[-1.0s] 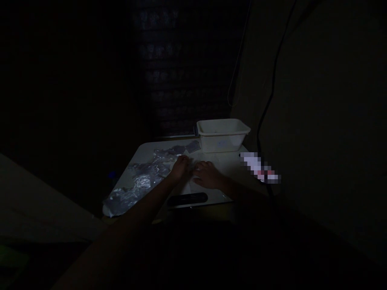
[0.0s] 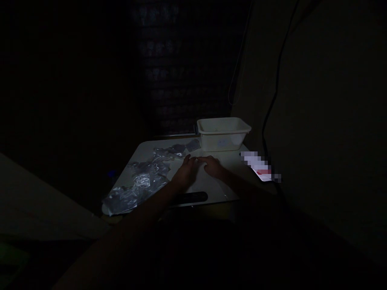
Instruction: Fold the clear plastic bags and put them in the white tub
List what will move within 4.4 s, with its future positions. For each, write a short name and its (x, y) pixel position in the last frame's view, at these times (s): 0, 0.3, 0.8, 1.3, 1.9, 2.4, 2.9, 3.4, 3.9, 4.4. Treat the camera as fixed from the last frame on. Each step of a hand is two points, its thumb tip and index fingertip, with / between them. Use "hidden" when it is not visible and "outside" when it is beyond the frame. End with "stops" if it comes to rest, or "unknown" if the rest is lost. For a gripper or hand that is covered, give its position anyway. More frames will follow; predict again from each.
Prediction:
clear plastic bag: (199, 172) (201, 172) (201, 172) (201, 172) (212, 172) (214, 169) (208, 160) (208, 167) (207, 170) (209, 171)
left hand: (195, 171)/(197, 159) (200, 180)/(195, 166) (203, 185)/(196, 172) (204, 186)/(197, 172) (200, 209)/(207, 187) (202, 165)/(200, 166) (200, 175)/(196, 172) (194, 173)/(193, 177) (193, 174)/(194, 174) (195, 170)/(194, 169)
right hand: (207, 167)/(196, 159) (210, 171)/(199, 163) (207, 169)/(203, 159) (205, 173)/(203, 164) (227, 168)/(221, 164) (228, 174)/(219, 169) unknown

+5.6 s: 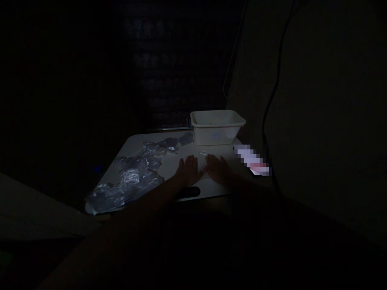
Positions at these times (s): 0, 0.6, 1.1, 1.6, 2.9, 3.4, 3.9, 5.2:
left hand: (203, 171)/(197, 160) (201, 167)/(198, 158) (198, 171)/(191, 160) (210, 180)/(207, 179) (188, 154)/(190, 157) (188, 160)/(190, 160) (189, 158)/(189, 160) (186, 160)/(189, 157)
right hand: (205, 168)/(204, 159) (214, 161)/(211, 155) (212, 167)/(209, 160) (218, 161)/(217, 155) (210, 155)/(206, 161) (213, 158)/(212, 159) (213, 160)/(210, 157) (219, 159)/(213, 153)

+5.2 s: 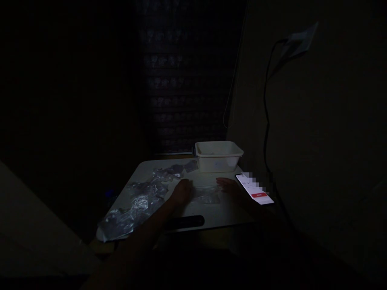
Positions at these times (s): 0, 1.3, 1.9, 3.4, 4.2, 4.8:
clear plastic bag: (206, 193) (201, 196) (207, 195) (196, 188) (199, 188) (201, 192)
left hand: (192, 187)/(194, 184) (201, 203)/(197, 191) (201, 204)/(197, 192) (196, 182)/(194, 183) (191, 185)/(194, 182) (195, 189)/(198, 186)
right hand: (223, 187)/(217, 181) (203, 199)/(204, 188) (222, 195)/(218, 193) (201, 183)/(201, 184) (204, 185)/(203, 182) (208, 187)/(207, 181)

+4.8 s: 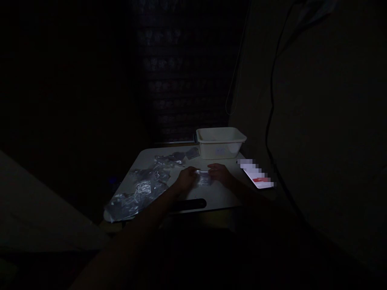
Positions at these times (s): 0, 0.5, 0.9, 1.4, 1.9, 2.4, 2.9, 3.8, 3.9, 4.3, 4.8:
clear plastic bag: (203, 177) (205, 182) (203, 183) (203, 184) (203, 180) (200, 175) (209, 156) (220, 152) (219, 153) (218, 155) hidden
left hand: (196, 175)/(200, 172) (208, 189)/(203, 177) (208, 189)/(205, 177) (209, 190)/(205, 177) (194, 172)/(194, 177) (196, 175)/(195, 176) (196, 156)/(198, 151) (203, 166)/(203, 165) stops
right hand: (209, 173)/(208, 167) (204, 173)/(200, 167) unknown

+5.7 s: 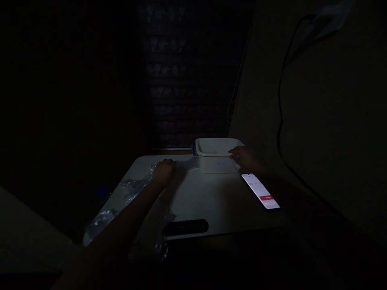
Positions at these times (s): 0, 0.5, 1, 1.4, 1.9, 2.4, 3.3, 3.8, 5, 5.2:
clear plastic bag: (169, 179) (169, 183) (171, 188) (198, 179) (199, 175) (200, 179) (197, 181) (203, 178) (209, 169) (213, 168)
left hand: (174, 169)/(177, 167) (167, 177)/(170, 175) (165, 177)/(169, 174) (193, 175)/(195, 178) (188, 170)/(188, 172) (191, 163)/(190, 165) (194, 165)/(193, 166) (195, 178)/(194, 176) (194, 160)/(195, 161) (195, 167)/(197, 166)
right hand: (232, 154)/(228, 152) (184, 206)/(179, 203) (179, 201)/(178, 202) (206, 179)/(204, 181) (215, 178)/(210, 179) (208, 183)/(204, 174) (207, 178)/(207, 163) (208, 170)/(207, 175) (227, 162)/(222, 162) (235, 165)/(228, 163)

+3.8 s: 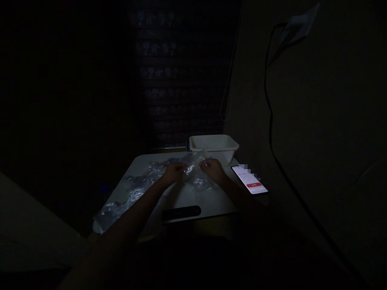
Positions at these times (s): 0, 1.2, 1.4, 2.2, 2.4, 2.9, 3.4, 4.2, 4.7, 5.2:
clear plastic bag: (196, 171) (201, 163) (203, 162) (203, 188) stops
left hand: (189, 171)/(188, 170) (186, 155)/(188, 157) (187, 160)/(189, 160) unknown
right hand: (200, 164)/(200, 169) (216, 156)/(213, 157) (223, 158)/(217, 156) (222, 185)/(217, 181) (213, 193)/(209, 183) (223, 191)/(217, 186) (218, 192)/(210, 187) (229, 178)/(227, 180) unknown

